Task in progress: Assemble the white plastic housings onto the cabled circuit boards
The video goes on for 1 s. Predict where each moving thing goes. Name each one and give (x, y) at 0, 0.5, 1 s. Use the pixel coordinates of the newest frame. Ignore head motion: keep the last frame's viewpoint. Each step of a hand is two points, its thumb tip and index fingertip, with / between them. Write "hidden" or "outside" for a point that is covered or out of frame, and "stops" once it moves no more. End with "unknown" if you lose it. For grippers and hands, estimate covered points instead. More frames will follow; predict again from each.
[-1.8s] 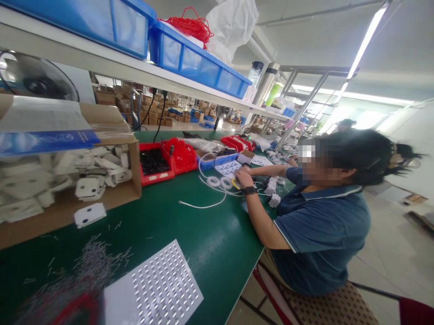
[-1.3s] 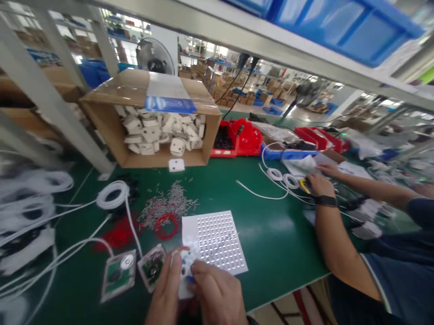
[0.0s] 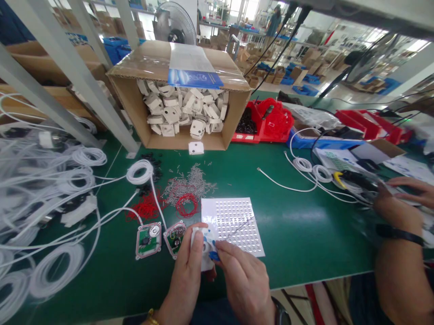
white plastic housing: (205, 249) (206, 247) (197, 231)
blue and white sticker: (211, 246) (212, 241) (261, 222)
left hand: (203, 232)/(207, 230) (193, 230)/(206, 229) (184, 214)/(201, 208)
right hand: (223, 260)/(215, 253) (222, 252)/(215, 252) (274, 225)/(270, 230)

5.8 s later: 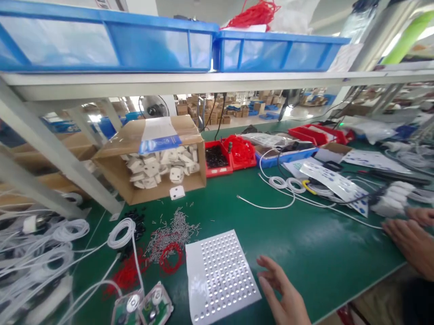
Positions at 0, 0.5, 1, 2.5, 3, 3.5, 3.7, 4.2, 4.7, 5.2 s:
blue and white sticker: hidden hidden (171, 198) hidden hidden (271, 231) (268, 200) (230, 204) (221, 214) (241, 228)
white plastic housing: (177, 192) (177, 192) (177, 192) (177, 192) (179, 190) (187, 200) (207, 212) (216, 245) (220, 269) (211, 258)
right hand: (262, 279)/(260, 261) (261, 268)/(258, 253) (254, 254)/(253, 239) unknown

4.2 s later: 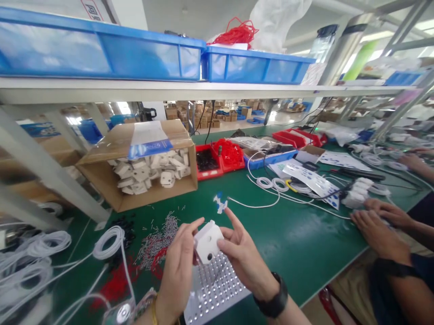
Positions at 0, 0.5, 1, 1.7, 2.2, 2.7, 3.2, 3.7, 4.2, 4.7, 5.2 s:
blue and white sticker: (220, 203) (212, 212) (232, 224) (203, 257) (203, 257) (203, 256) (202, 256) (202, 256) stops
white plastic housing: (209, 242) (212, 265) (204, 257) (204, 261) (204, 262) (204, 262) (203, 261) stops
left hand: (197, 233)/(202, 219) (205, 239)/(225, 253) (198, 244)/(210, 241) (194, 243)/(210, 247) (194, 241)/(210, 246) (195, 241)/(211, 247) (193, 241)/(210, 246) (192, 240)/(209, 246) (192, 240)/(208, 245) stops
right hand: (220, 242)/(226, 209) (221, 257)/(221, 219) (237, 215)/(235, 218) (205, 235)/(204, 241) (205, 235)/(204, 242) (205, 235)/(203, 242) (205, 235)/(204, 242) (204, 235)/(203, 242) stops

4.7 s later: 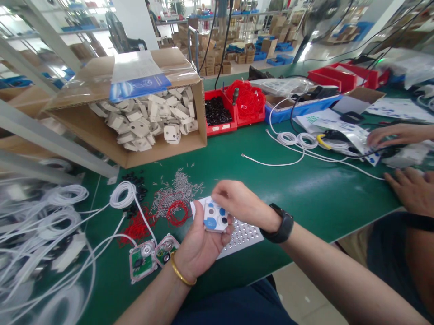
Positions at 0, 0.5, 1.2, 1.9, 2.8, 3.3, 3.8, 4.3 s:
white plastic housing: (215, 217) (215, 217) (214, 217) (216, 219) (215, 219) (214, 219) (220, 210) (224, 214)
left hand: (201, 200)/(223, 206) (203, 200)/(222, 205) (203, 201)/(220, 203) (205, 201)/(222, 206) (199, 202)/(221, 201) (199, 202)/(221, 202) (213, 210)/(221, 199) (224, 221)/(222, 203)
right hand: (217, 197)/(215, 203) (216, 196)/(214, 203) (215, 196)/(212, 202) (216, 198)/(212, 203) (216, 234)/(214, 196) (214, 236)/(213, 196) (221, 226)/(226, 187) (229, 204)/(226, 190)

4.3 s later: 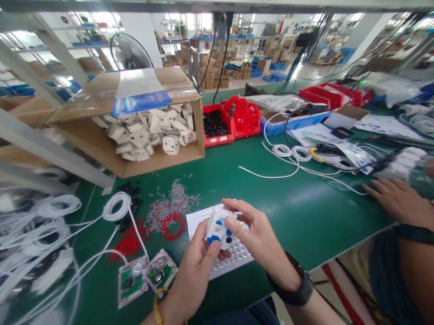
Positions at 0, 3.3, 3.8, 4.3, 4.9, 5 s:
blue and white sticker: (219, 230) (281, 228) (280, 224) (279, 227) hidden hidden
white plastic housing: (219, 229) (281, 228) (280, 224) (279, 227) (236, 281) (225, 282)
cabled circuit board in white base: (161, 272) hidden hidden hidden (142, 282) (161, 297)
right hand: (225, 219)/(222, 204) (272, 229)/(280, 212) (274, 226)/(279, 208) (270, 229)/(277, 212) (242, 259)/(223, 255) (229, 258)/(212, 258)

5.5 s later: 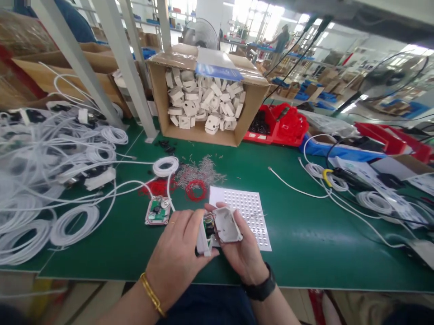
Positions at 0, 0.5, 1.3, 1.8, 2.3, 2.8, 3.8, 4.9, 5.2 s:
blue and white sticker: hidden hidden hidden hidden hidden (212, 228) (206, 242) hidden hidden
white plastic housing: (227, 225) (221, 231) (225, 237) (227, 237) (229, 241) (210, 228) (204, 233) hidden hidden
cabled circuit board in white base: (206, 234) (212, 235) (212, 240) (214, 239) (216, 242) (198, 228) (195, 227) (203, 216) (203, 216)
left hand: (210, 247)/(206, 213) (217, 238)/(212, 214) (223, 257)/(213, 218) (224, 263)/(217, 218) (226, 263)/(220, 221) (211, 240)/(201, 212) (201, 236)/(203, 220) unknown
right hand: (235, 209)/(220, 206) (224, 223)/(213, 209) (229, 223)/(215, 216) (234, 224)/(221, 217) (239, 227)/(222, 219) (216, 227)/(220, 203) (203, 245)/(205, 222) (230, 176)/(223, 176) (231, 170)/(225, 174)

